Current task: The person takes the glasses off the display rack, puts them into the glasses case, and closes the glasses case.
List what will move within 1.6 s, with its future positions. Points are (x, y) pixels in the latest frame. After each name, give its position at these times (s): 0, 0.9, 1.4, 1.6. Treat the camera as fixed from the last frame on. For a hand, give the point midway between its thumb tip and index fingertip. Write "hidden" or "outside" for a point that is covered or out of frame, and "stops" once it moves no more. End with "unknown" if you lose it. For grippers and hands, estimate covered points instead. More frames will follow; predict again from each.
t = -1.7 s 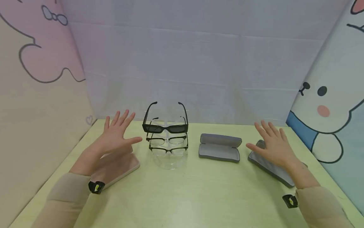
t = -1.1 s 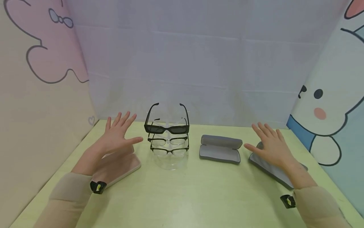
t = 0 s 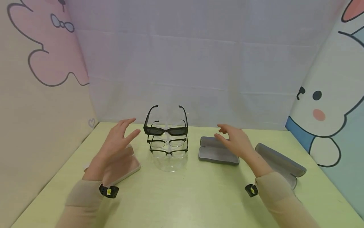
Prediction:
left hand: (136, 124) (140, 120) (144, 121) (144, 121)
right hand: (215, 130) (189, 124) (186, 122) (186, 121)

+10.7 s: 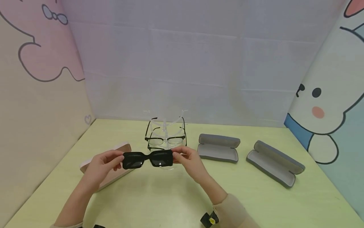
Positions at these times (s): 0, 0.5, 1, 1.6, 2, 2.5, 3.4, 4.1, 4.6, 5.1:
black sunglasses: (147, 158) (133, 163) (122, 166) (113, 166) (113, 166) (112, 166) (112, 169) stops
left hand: (124, 157) (110, 163) (98, 168) (89, 172) (86, 173) (88, 175) (89, 180) (82, 164) (83, 162) (84, 166)
right hand: (170, 153) (157, 159) (146, 158) (135, 157) (133, 157) (131, 158) (131, 157) (125, 146) (125, 146) (125, 149)

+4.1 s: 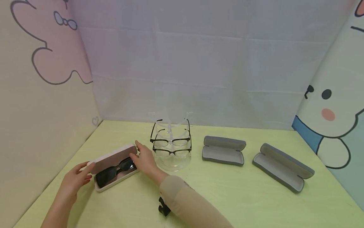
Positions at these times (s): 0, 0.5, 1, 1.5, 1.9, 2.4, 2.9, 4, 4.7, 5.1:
pale pink glasses case: (115, 165) (115, 165) (115, 165) (115, 165) (117, 169) (117, 171) stops
left hand: (89, 164) (91, 162) (91, 166) (94, 169) (94, 171) (96, 180) (97, 172) (134, 148) (150, 138) (152, 138)
right hand: (131, 147) (130, 147) (131, 150) (132, 155) (132, 157) (133, 165) (139, 164) (171, 158) (192, 139) (189, 138)

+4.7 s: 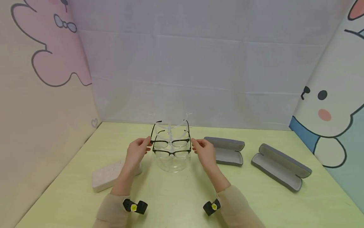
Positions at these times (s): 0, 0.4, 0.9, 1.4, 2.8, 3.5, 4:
black half-rim eyeglasses: (170, 143) (171, 143) (170, 144) (172, 151) (184, 157) (193, 143) (197, 138)
left hand: (150, 139) (152, 139) (152, 140) (152, 148) (158, 154) (169, 137) (175, 132)
right hand: (191, 140) (189, 139) (188, 140) (191, 147) (209, 153) (216, 138) (219, 133)

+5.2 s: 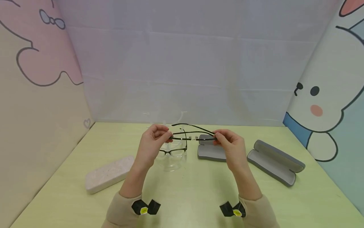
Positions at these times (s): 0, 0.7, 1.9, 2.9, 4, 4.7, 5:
black half-rim eyeglasses: hidden (195, 138) (210, 140) (224, 144) (220, 148) (219, 151) (219, 151)

